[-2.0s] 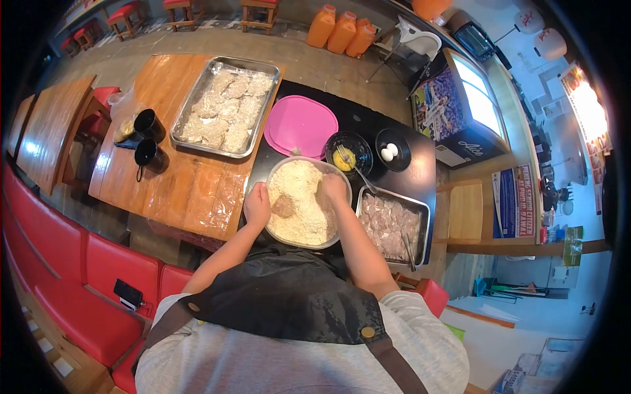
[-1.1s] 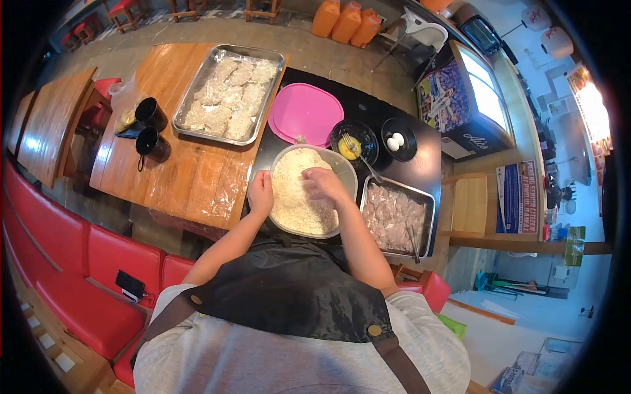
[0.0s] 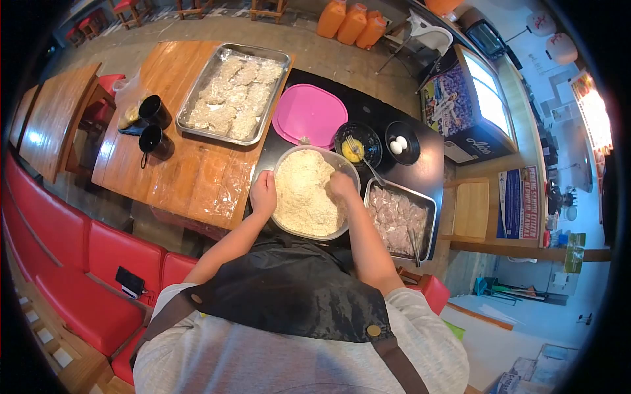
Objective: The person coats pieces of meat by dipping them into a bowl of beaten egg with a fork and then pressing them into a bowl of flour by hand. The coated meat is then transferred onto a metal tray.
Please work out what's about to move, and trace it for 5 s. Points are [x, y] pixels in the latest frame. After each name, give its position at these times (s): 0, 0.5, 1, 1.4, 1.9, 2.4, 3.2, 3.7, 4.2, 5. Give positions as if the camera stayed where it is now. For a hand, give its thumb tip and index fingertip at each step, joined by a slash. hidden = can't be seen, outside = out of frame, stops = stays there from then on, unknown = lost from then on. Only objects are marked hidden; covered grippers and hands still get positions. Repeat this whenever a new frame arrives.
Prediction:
right hand: [329, 175]/[329, 172] [322, 173]/[317, 175] [285, 194]/[285, 190] [303, 196]/[304, 192] [318, 212]/[321, 207] [315, 202]/[320, 197] [319, 214]/[326, 210] [321, 214]/[330, 187] [321, 214]/[325, 189] [317, 207]/[320, 189]

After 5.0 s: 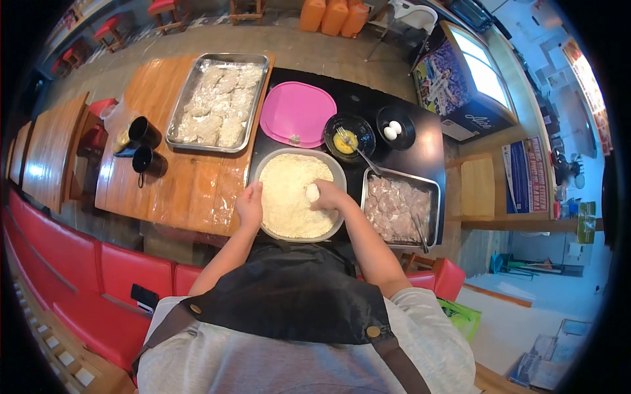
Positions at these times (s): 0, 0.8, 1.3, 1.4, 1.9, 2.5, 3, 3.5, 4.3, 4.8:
right hand: [313, 205]/[315, 186] [322, 209]/[329, 191] [300, 189]/[303, 183] [293, 191]/[296, 187] [300, 183]/[302, 183] [318, 179]/[316, 182] [307, 199]/[312, 194] [290, 168]/[289, 164] [297, 192]/[298, 188] [277, 166]/[281, 165]

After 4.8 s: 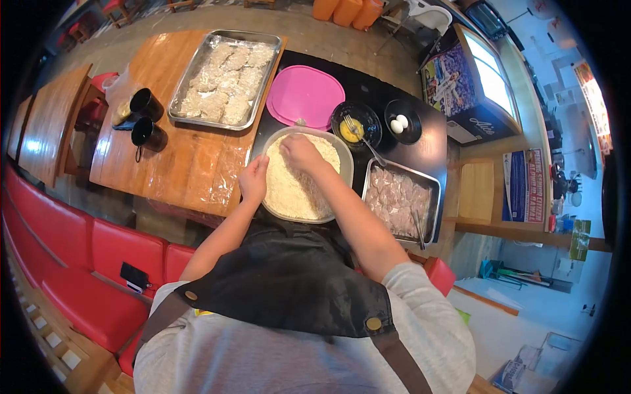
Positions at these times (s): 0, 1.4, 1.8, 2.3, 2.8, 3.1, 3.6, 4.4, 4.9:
breaded piece of meat: hidden hidden [319, 161] [312, 173] hidden hidden hidden hidden hidden
right hand: [282, 147]/[286, 147] [313, 172]/[327, 165] [310, 169]/[321, 157] [316, 195]/[327, 178] [311, 179]/[314, 168] [298, 182]/[302, 178] [325, 164]/[329, 162] [303, 157]/[304, 157] [293, 183]/[296, 182]

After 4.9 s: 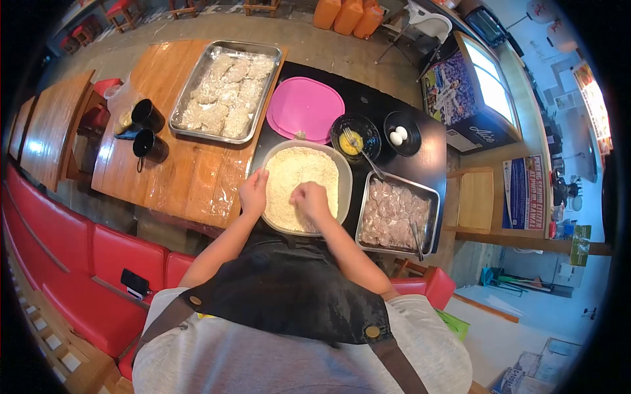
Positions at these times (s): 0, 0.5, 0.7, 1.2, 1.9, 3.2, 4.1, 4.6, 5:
breaded piece of meat: hidden hidden hidden hidden [310, 205] [316, 182] [312, 182] [307, 167] [223, 90]
right hand: [293, 197]/[295, 195] [326, 176]/[327, 178] [324, 180]/[325, 181] [290, 201]/[292, 198] [308, 209]/[313, 198] [315, 189]/[322, 175] [322, 181]/[320, 171] [311, 162]/[311, 150] [227, 87]/[223, 82]

